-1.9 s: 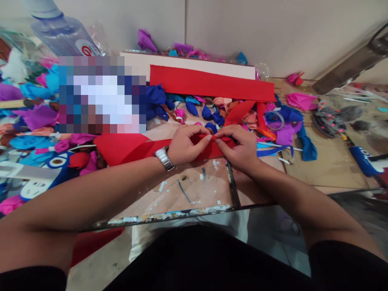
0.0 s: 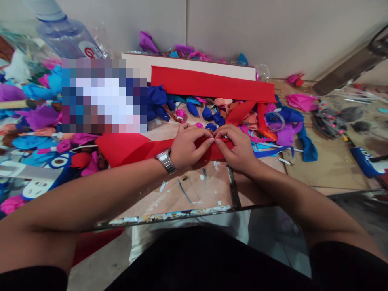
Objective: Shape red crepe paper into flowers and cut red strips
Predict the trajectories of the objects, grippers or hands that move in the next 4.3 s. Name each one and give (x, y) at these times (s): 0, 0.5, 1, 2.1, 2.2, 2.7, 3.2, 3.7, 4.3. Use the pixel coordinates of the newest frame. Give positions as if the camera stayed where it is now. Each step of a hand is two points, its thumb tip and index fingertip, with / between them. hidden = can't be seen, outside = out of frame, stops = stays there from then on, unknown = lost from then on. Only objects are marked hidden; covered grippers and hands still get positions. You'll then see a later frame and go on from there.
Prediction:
left hand: (213, 140)/(212, 141) (213, 139)/(212, 140) (214, 140)/(213, 141) (207, 134)/(208, 135) (210, 138)/(209, 137) (209, 143)/(204, 149) (210, 144)/(207, 146) (209, 145)/(206, 146) (206, 146)/(206, 148)

